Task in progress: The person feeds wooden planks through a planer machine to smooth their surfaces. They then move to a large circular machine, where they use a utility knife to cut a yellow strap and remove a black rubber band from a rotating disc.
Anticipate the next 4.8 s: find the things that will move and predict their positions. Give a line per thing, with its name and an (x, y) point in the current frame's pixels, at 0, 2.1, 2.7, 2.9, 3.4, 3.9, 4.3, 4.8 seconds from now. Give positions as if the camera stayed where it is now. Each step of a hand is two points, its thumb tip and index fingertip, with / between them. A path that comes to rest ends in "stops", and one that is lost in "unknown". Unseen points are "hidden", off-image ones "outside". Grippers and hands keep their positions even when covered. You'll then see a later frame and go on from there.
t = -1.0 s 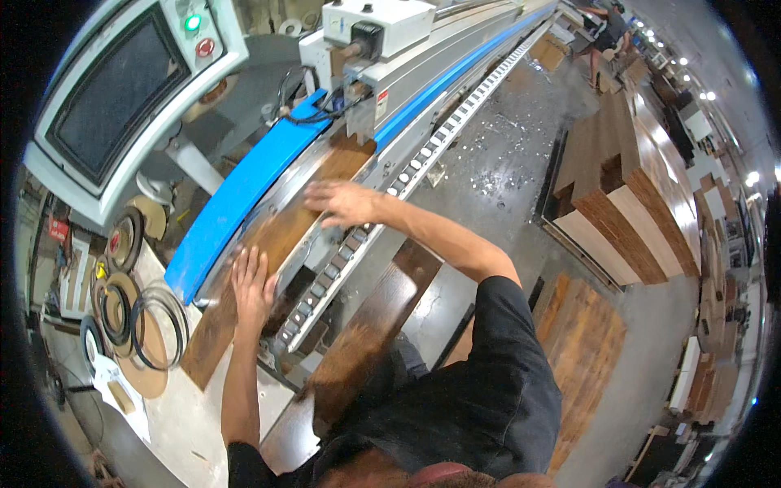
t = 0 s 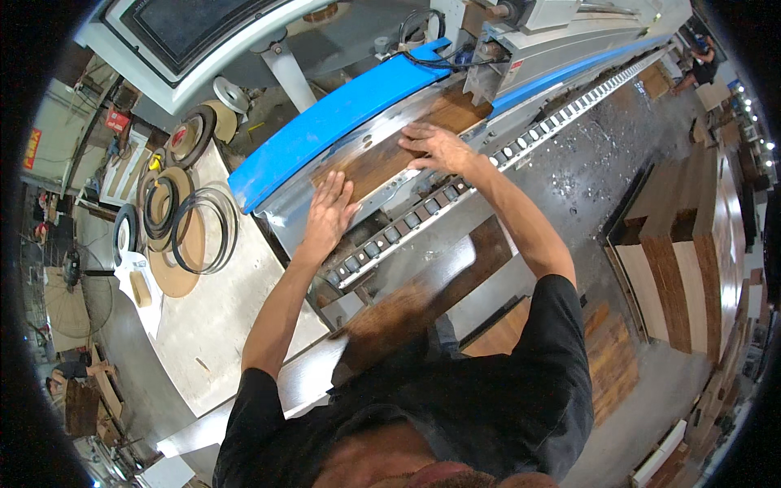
long brown wooden plank: (360, 342) (294, 372) (253, 279) (248, 263) (250, 257) (278, 232) (300, 212) (365, 174)
left hand: (354, 206)/(351, 180) (290, 387)/(276, 350) (250, 322)/(236, 273) (245, 307)/(236, 261) (293, 264)/(285, 235) (326, 233)/(325, 211) (377, 191)/(376, 169) (362, 209)/(359, 183)
right hand: (411, 168)/(402, 140) (460, 252)/(436, 225) (421, 165)/(409, 138) (417, 164)/(408, 139) (415, 166)/(406, 136) (427, 164)/(418, 136) (449, 153)/(437, 128) (448, 143)/(440, 119)

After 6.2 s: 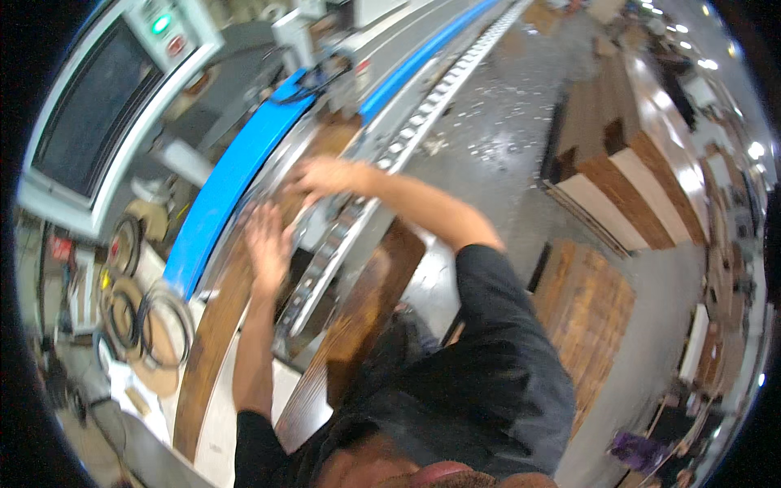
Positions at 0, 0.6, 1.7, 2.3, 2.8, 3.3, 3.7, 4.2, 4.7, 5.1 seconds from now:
long brown wooden plank: (254, 244) (257, 246) (262, 232) (289, 192) (313, 157) (345, 125) hidden hidden hidden hidden
long brown wooden plank: (336, 356) (336, 356) (336, 356) (320, 378) (341, 344) (351, 340) (324, 382) (296, 405) (274, 402) (232, 372)
left hand: (288, 229)/(275, 207) (280, 256)/(260, 233) (251, 309)/(235, 288) (288, 240)/(273, 216) (329, 182)/(313, 162) (357, 139)/(345, 133) (317, 364)/(291, 345) (308, 446)/(268, 417) (290, 437)/(251, 405) (251, 413)/(214, 377)
right hand: (307, 211)/(286, 192) (330, 200)/(313, 174) (316, 203)/(295, 184) (378, 282)/(359, 255) (382, 290)/(364, 259) (386, 295)/(362, 263) (402, 309)/(359, 293) (391, 295)/(343, 289) (367, 264)/(327, 247) (317, 227)/(288, 209)

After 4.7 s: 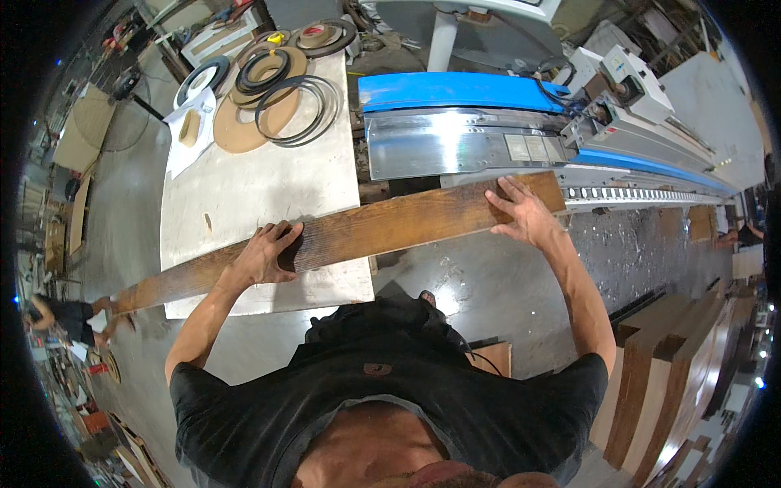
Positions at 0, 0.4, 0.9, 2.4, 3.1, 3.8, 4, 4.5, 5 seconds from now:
long brown wooden plank: (342, 235) (337, 186) (334, 165) (388, 145) (359, 151) (305, 157) (312, 156) (332, 153) (362, 150)
left hand: (290, 279)/(299, 223) (290, 229)/(298, 175) (288, 198)/(301, 152) (484, 168)/(491, 149) (439, 170)/(445, 143) (394, 169)/(397, 141) (426, 167)/(425, 141) (390, 177)/(394, 150) (441, 167)/(443, 145)
right hand: (497, 231)/(488, 193) (488, 177)/(483, 147) (470, 170)/(471, 141) (530, 169)/(528, 145) (507, 167)/(509, 144) (546, 164)/(549, 145) (502, 171)/(500, 141) (519, 165)/(514, 139) (480, 166)/(475, 138)

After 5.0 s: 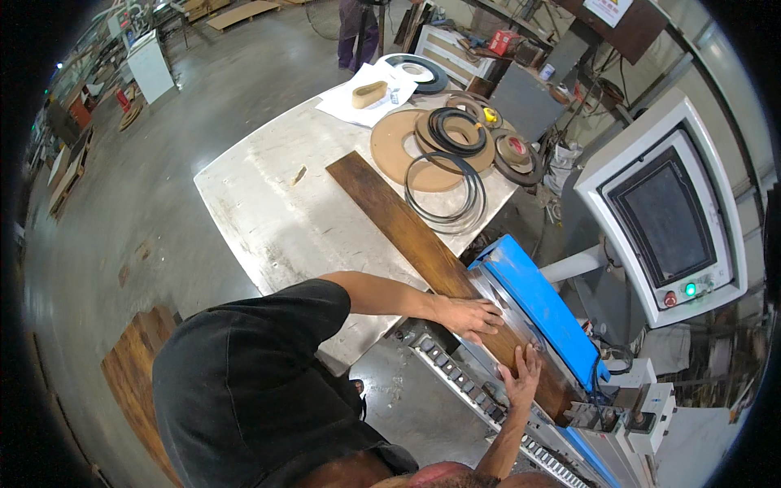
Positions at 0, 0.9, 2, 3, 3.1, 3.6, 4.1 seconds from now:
long brown wooden plank: (449, 281) (492, 334) (553, 366) hidden hidden hidden hidden
left hand: (478, 347)/(496, 334) (485, 356)/(504, 347) (524, 361)/(538, 348) (519, 387)/(530, 381) (512, 402)/(510, 397) (500, 377)/(508, 376) (410, 269)/(405, 246)
right hand: (500, 370)/(520, 350) (516, 390)/(536, 370) (343, 457)/(352, 461) (339, 457)/(340, 453) (331, 454)/(322, 449) (374, 457)/(370, 454) (413, 444)/(409, 441)

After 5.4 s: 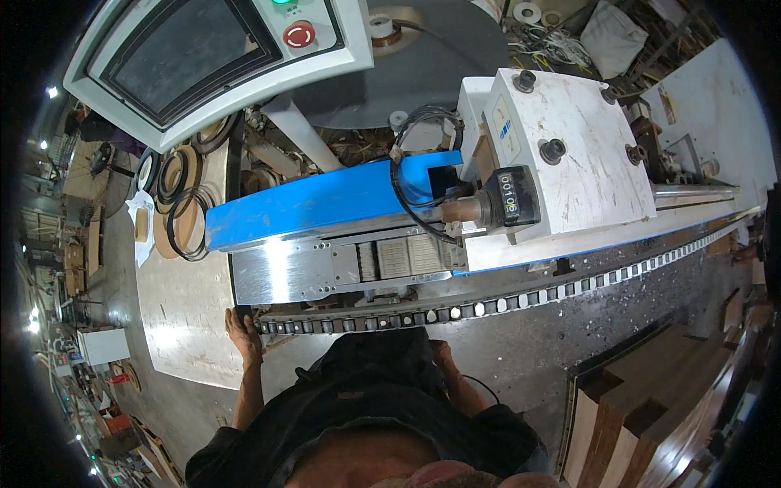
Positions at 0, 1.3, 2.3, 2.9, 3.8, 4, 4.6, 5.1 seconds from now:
bundle of brown wooden planks: (437, 467) (437, 467) (437, 467) (437, 467) (301, 433) (302, 435) (298, 431) (282, 430)
left hand: (247, 316)/(234, 308) (281, 422)/(278, 419) (244, 431)/(247, 430) (252, 439)/(254, 437) (261, 429)/(272, 421) (265, 432)/(276, 422) (275, 434)/(282, 427) (244, 425)/(255, 414)
right hand: (426, 342)/(424, 344) (351, 303)/(357, 307) (237, 326)/(241, 328) (180, 360)/(181, 358) (255, 434)/(257, 428) (258, 435)/(261, 428) (257, 429)/(260, 424) (269, 439)/(282, 433)

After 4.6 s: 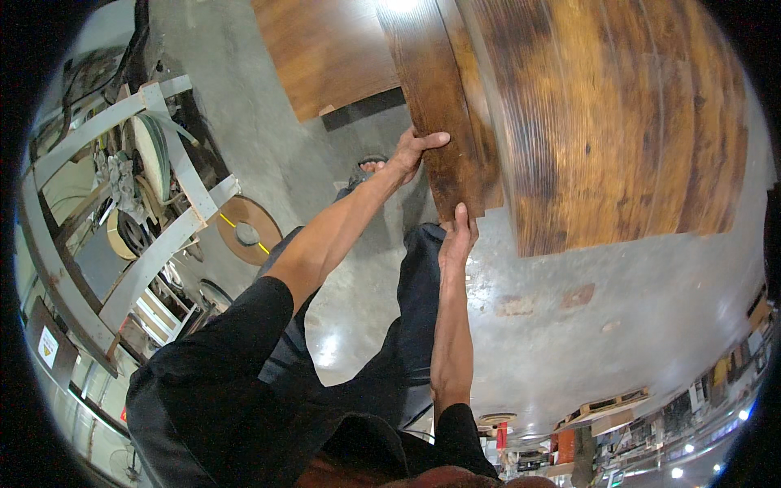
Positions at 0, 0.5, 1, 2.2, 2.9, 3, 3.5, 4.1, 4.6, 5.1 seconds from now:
bundle of brown wooden planks: (425, 67) (276, 77) (93, 272) (112, 336) (99, 380) (97, 387) (94, 385) (86, 362) (116, 350) (111, 398)
left hand: (445, 139)/(441, 123) (286, 231)/(310, 191) (248, 434)/(252, 391) (189, 478)/(194, 421) (201, 468)/(177, 431) (203, 464)/(178, 429) (204, 467)/(187, 439) (188, 446)/(184, 415) (188, 436)/(187, 413) (278, 358)/(268, 330)
right hand: (463, 207)/(467, 199) (297, 116)/(360, 88) (166, 270)/(196, 222) (125, 40)/(160, 50) unknown

